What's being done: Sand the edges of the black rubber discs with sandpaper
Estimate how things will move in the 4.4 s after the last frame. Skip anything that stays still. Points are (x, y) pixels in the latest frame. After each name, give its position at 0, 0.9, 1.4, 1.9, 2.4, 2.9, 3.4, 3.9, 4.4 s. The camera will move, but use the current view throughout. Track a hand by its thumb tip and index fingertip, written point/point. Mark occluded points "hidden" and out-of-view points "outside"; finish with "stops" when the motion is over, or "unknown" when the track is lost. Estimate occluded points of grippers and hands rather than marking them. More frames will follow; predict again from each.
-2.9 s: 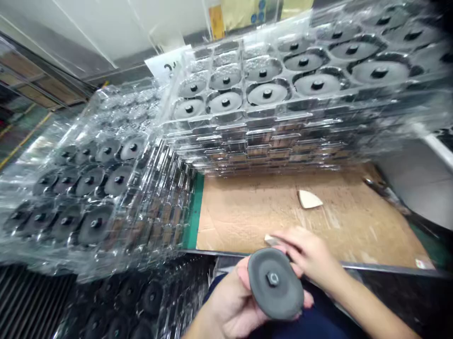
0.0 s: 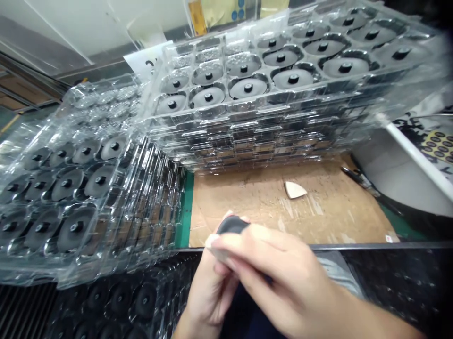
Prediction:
black rubber disc: (233, 228) (243, 215) (255, 194) (256, 187) (267, 193) (285, 238) (318, 307) (311, 303) (229, 251)
cream wedge-shaped sanding pad: (218, 248) (258, 249) (273, 218) (263, 206) (291, 208) (283, 207) stops
left hand: (238, 245)/(234, 217) (245, 221)/(236, 202) (255, 193)/(237, 182) (263, 189)/(256, 179) (263, 196)/(256, 181) (297, 269)/(244, 202) outside/(276, 251) (302, 315)/(296, 295) (227, 263)/(228, 258)
right hand: (246, 258)/(221, 243) (269, 221)/(252, 223) (282, 206)/(273, 203) (269, 182)/(257, 182) (298, 194)/(290, 189) (306, 223)/(295, 214) (353, 320)/(327, 289) (328, 292)/(306, 267) (269, 177)/(259, 180)

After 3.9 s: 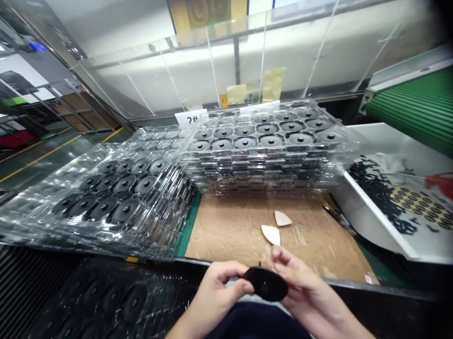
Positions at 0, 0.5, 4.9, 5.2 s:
black rubber disc: (265, 283) (217, 239) hidden (261, 269)
left hand: (256, 287)/(259, 284) (214, 244)/(215, 245) unknown
right hand: (274, 270)/(268, 262) (258, 204)/(252, 206) unknown

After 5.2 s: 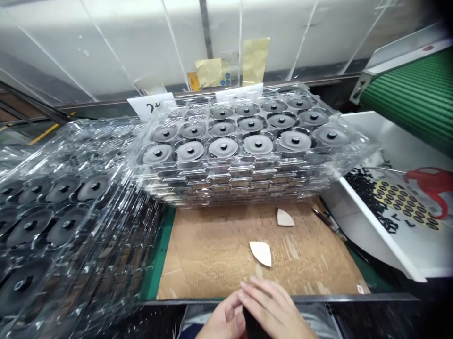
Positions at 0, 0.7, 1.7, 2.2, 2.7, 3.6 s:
black rubber disc: (253, 325) (192, 287) (204, 313) hidden hidden (199, 306)
cream wedge-shaped sanding pad: (260, 252) (236, 272) outside (227, 284) (241, 242) (194, 274)
left hand: (242, 318)/(258, 289) (178, 293)/(192, 262) outside/(215, 273) unknown
right hand: (254, 336)/(240, 291) (238, 269)/(233, 258) outside/(205, 324) (246, 316)/(222, 305) (249, 262)/(236, 251) (206, 310)/(189, 290)

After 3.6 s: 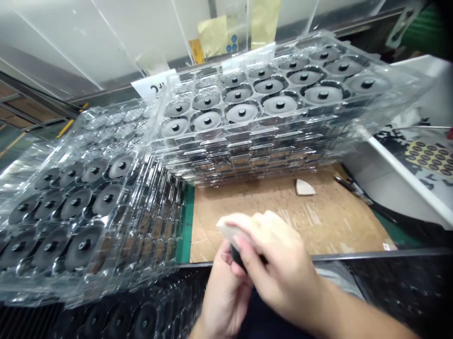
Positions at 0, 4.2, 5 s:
black rubber disc: (239, 256) hidden (235, 244)
cream wedge-shaped sanding pad: (231, 231) (239, 273) (244, 271)
right hand: (251, 254)/(232, 239) (285, 280)/(253, 273) (265, 278)/(242, 257)

